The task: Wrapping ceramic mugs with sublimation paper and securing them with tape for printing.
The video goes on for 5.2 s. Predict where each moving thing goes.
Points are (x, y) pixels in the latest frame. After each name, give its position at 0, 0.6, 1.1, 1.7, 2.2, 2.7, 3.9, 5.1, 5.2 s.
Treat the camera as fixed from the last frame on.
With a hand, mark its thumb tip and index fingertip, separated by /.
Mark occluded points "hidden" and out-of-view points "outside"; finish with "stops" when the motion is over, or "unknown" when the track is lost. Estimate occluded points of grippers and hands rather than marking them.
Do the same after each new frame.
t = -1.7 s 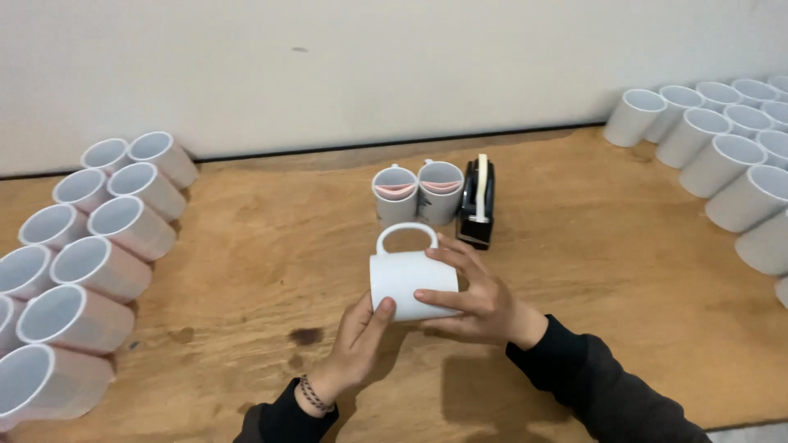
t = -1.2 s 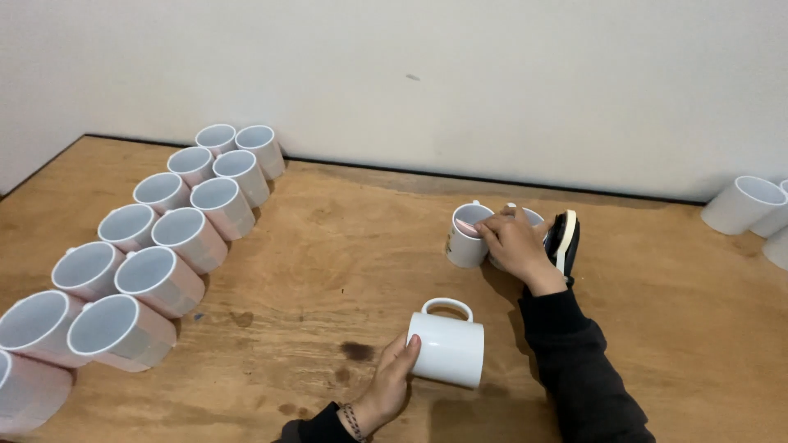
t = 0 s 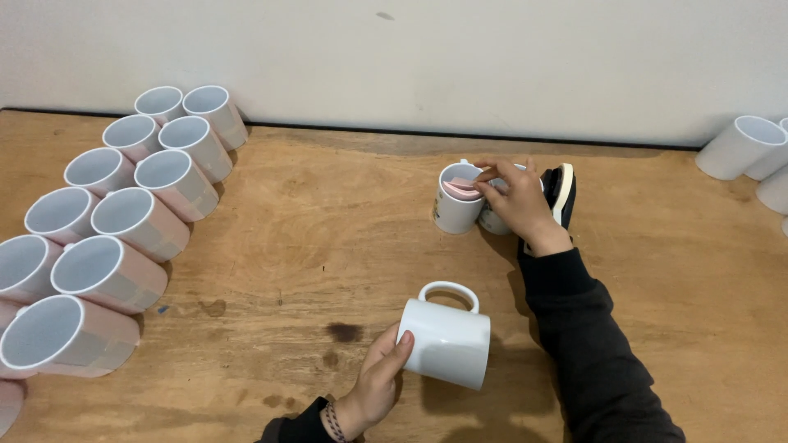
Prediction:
plain white ceramic mug: (446, 342) (447, 346) (454, 358) (448, 342) (458, 352) (463, 358) stops
pale pink sublimation paper sheet: (463, 185) (494, 164) (456, 367) (439, 338) (460, 359) (466, 369) stops
left hand: (407, 332)/(436, 321) (406, 337)/(438, 327) (428, 368)/(441, 341) (433, 354)/(443, 330) (436, 359)/(450, 337) (442, 366)/(453, 340) (431, 354)/(457, 351) (434, 357)/(422, 373) (434, 351)/(409, 349)
right hand: (478, 186)/(476, 169) (533, 153)/(542, 136) (427, 343)/(397, 299) (472, 374)/(475, 338) (493, 381)/(494, 345) (496, 391)/(513, 344) (499, 390)/(505, 348) (498, 388)/(499, 350) (497, 387)/(499, 350)

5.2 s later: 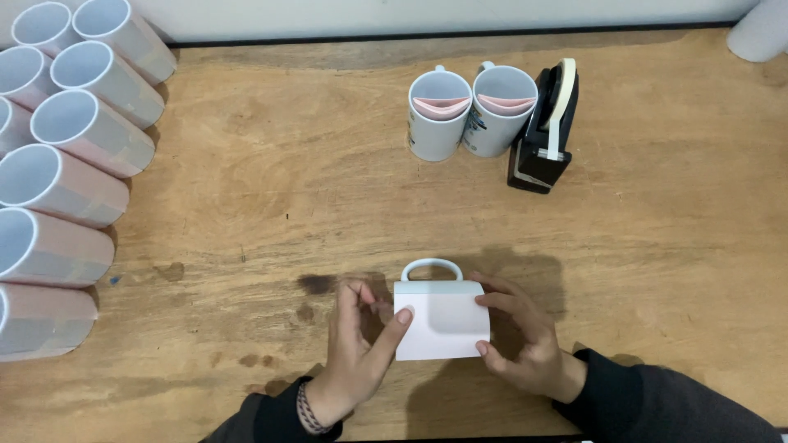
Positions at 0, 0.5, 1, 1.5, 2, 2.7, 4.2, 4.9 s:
plain white ceramic mug: (440, 315) (438, 314) (439, 312) (441, 313) (442, 316) (441, 326) (444, 336) (444, 333)
pale pink sublimation paper sheet: (442, 326) (440, 323) (441, 319) (442, 321) (443, 323) (442, 339) (445, 350) (444, 343)
left hand: (405, 310)/(377, 309) (414, 350)/(410, 306) (418, 350)/(409, 303) (420, 351)/(411, 306) (421, 353)/(413, 306) (421, 367)/(414, 323) (420, 379)/(415, 336) (417, 374)/(414, 320)
right hand: (478, 340)/(479, 300) (475, 340)/(479, 297) (478, 338)/(479, 289) (477, 338)/(481, 290) (477, 340)/(482, 292) (480, 355)/(480, 309) (483, 367)/(486, 323) (480, 365)/(484, 314)

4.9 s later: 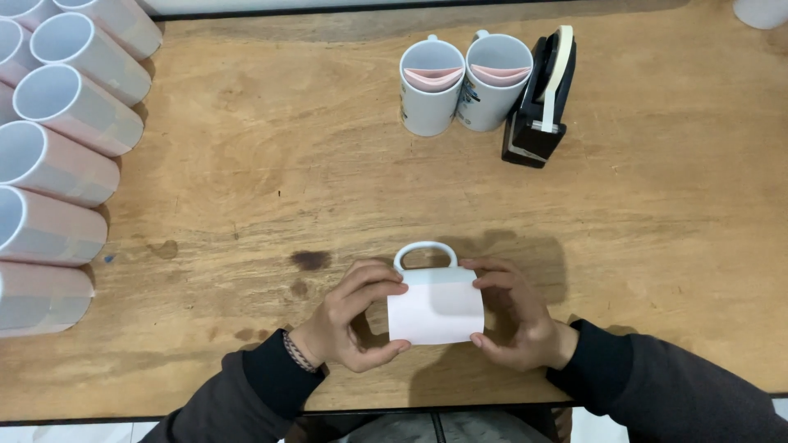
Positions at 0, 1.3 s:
left hand: (408, 343)/(405, 292) (427, 346)/(424, 305)

